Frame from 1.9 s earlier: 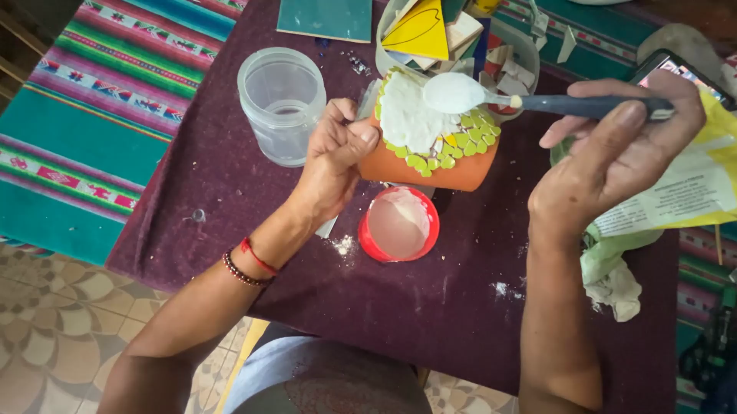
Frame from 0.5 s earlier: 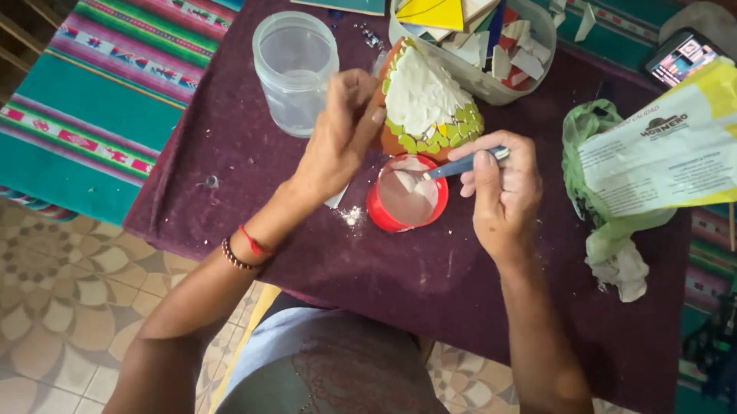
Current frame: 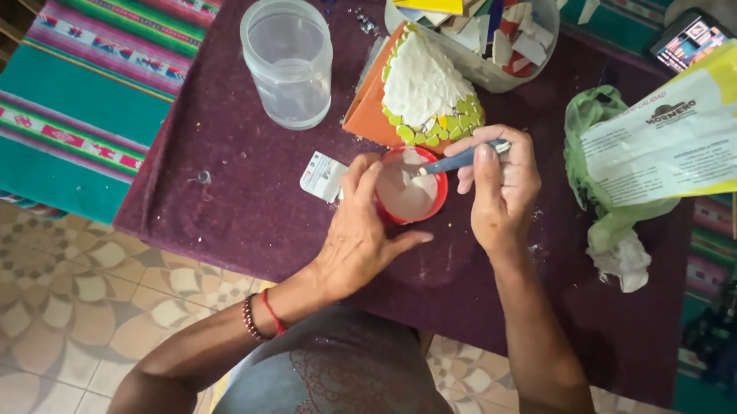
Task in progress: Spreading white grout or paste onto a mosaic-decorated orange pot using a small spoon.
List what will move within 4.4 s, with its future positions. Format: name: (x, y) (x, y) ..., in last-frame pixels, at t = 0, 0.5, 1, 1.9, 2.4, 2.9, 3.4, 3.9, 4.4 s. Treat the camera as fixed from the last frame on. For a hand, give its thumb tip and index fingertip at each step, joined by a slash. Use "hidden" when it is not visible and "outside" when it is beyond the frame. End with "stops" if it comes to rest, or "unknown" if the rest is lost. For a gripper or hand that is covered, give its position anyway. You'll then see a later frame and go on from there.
orange mosaic pot: (415, 94) (415, 94) (415, 94) (415, 94) (415, 94) (424, 81) (431, 70) (422, 74) (425, 67)
blue-handled spoon: (451, 162) (467, 178) (462, 178) (453, 170) (459, 161) (489, 144) (560, 52) (548, 46) (541, 40)
red plastic cup: (409, 185) (409, 199) (409, 182) (400, 173) stops
left hand: (430, 239)/(383, 161) (409, 227)/(384, 172) (405, 221)/(390, 165) (410, 212)/(372, 142) (350, 127)/(325, 58) (383, 76)/(372, 101) (364, 60)/(378, 75) (354, 74)/(365, 83) (357, 63)/(366, 78)
right hand: (486, 147)/(476, 140) (506, 174)/(506, 167) (508, 156)/(503, 156) (516, 159)/(513, 150) (530, 148)/(522, 143) (567, 132)/(558, 128) (669, 48)/(650, 46) (663, 18)/(650, 7) (645, 9)/outside

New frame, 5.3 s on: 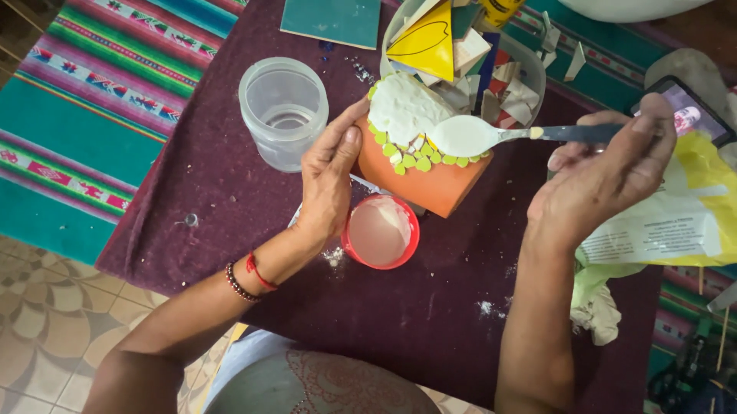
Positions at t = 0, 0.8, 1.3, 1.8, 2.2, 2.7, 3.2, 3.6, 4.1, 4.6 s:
left hand: (357, 133)/(366, 105) (362, 140)/(372, 141) (364, 140)/(374, 141) (365, 139)/(374, 138) (364, 139)/(375, 137) (367, 139)/(378, 137) (367, 136)/(376, 133) stops
right hand: (650, 122)/(640, 103) (663, 121)/(647, 105) (652, 121)/(637, 105) (647, 122)/(634, 105) (645, 122)/(632, 105) (652, 121)/(639, 106) (645, 121)/(635, 103) (642, 125)/(635, 106) (664, 127)/(656, 101) (653, 124)/(645, 104)

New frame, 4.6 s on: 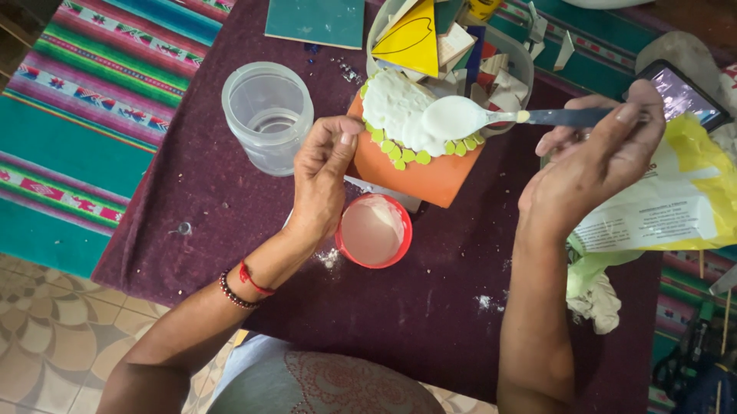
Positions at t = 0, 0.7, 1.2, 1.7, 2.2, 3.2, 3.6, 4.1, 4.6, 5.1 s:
blue-handled spoon: (531, 116) (544, 122) (542, 119) (520, 119) (506, 113) (500, 113) (522, 119) (513, 120) stops
left hand: (350, 135)/(357, 132) (345, 136)/(352, 131) (345, 138)/(353, 135) (351, 128)/(361, 124) (359, 116)/(346, 120) (364, 112)/(345, 129) stops
right hand: (633, 110)/(626, 89) (661, 116)/(658, 87) (654, 119)/(655, 93) (622, 121)/(626, 93) (598, 120)/(603, 97) (592, 120)/(594, 100) (625, 122)/(625, 97) (611, 121)/(613, 96) (620, 122)/(618, 96) (614, 119)/(611, 98)

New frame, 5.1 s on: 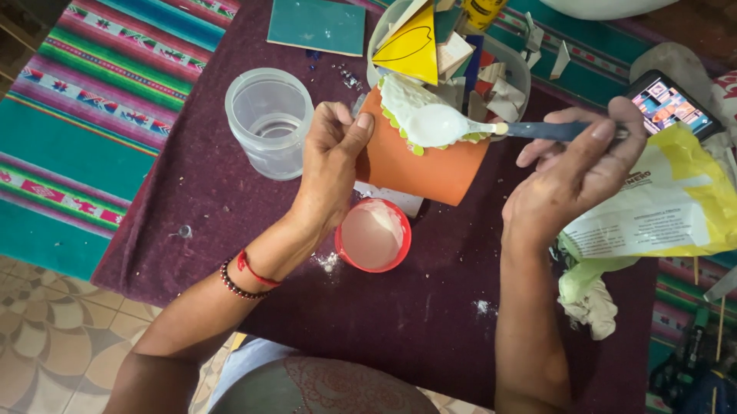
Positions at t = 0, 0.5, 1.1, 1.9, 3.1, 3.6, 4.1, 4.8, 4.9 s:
blue-handled spoon: (512, 129) (527, 124) (539, 120) (546, 128) (570, 140) (568, 159) (568, 159) (520, 132) (518, 132)
left hand: (365, 116)/(346, 130) (361, 120)/(345, 130) (358, 127)/(368, 105) (348, 126)/(359, 103) (347, 126)/(356, 105) (348, 124)/(357, 103) (346, 125)/(356, 105) (369, 114)/(385, 99) (372, 113)/(388, 98)
right hand: (609, 127)/(607, 106) (624, 126)/(623, 103) (640, 124)/(635, 104) (655, 125)/(646, 102) (687, 151)/(712, 115) (681, 192)/(704, 146) (681, 196)/(705, 145) (614, 141)/(623, 117) (611, 141)/(621, 115)

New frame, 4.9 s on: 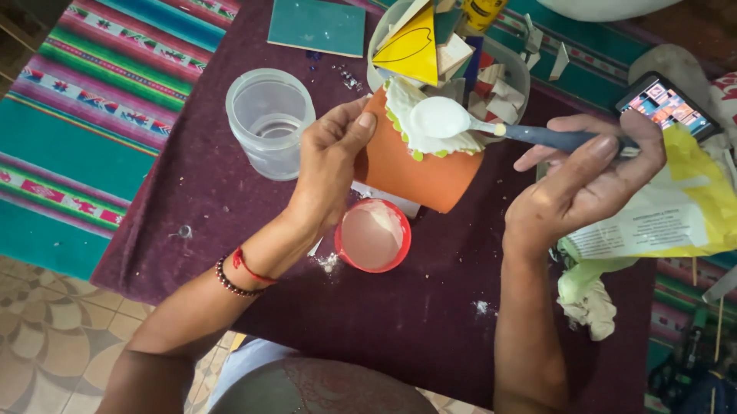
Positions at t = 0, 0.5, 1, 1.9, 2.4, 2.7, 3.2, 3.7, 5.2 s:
blue-handled spoon: (518, 132) (515, 130) (513, 134) (526, 145) (529, 147) (533, 149) (534, 150) (535, 149) (563, 141)
left hand: (372, 114)/(388, 98) (390, 128)/(410, 109) (391, 129)/(406, 110) (390, 126)/(404, 108) (389, 125)/(402, 107) (387, 124)/(399, 103) (387, 121)/(400, 102) (385, 120)/(397, 102) (375, 113)/(389, 96)
right hand: (610, 142)/(620, 116) (604, 139)/(615, 120) (602, 145)/(611, 126) (623, 155)/(628, 130) (629, 154)/(633, 128) (639, 156)/(645, 127) (636, 154)/(640, 125) (639, 156)/(650, 124) (674, 148)/(689, 112)

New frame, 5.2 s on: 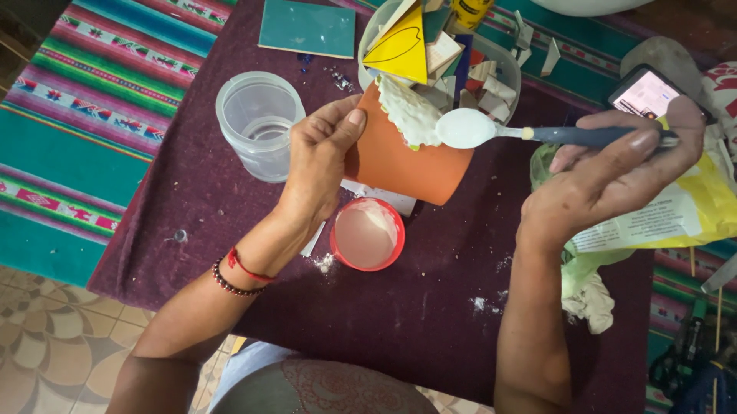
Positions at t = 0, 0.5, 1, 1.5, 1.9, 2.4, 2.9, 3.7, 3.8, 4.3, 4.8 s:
orange mosaic pot: (408, 140) (409, 143) (414, 141) (408, 146) (401, 146) (403, 146) (395, 146) stops
blue-handled spoon: (548, 135) (535, 123) (525, 121) (483, 117) (462, 126) (462, 130) (439, 137) (432, 145) (432, 148) stops
left hand: (363, 112)/(377, 96) (359, 122)/(371, 102) (355, 131)/(365, 109) (361, 136)/(373, 119) (361, 136)/(371, 117) (362, 147)/(377, 119) (369, 149)/(370, 127) (349, 142)/(369, 127) (366, 159)/(372, 134) stops
right hand: (657, 138)/(670, 102) (631, 126)/(639, 100) (618, 131)/(625, 111) (561, 128)/(567, 120) (537, 142)/(546, 132) (530, 151)/(541, 140) (501, 168)/(515, 160) (481, 181)/(498, 175) (477, 187)/(503, 173) (476, 199)/(496, 185) (467, 201)/(496, 188)

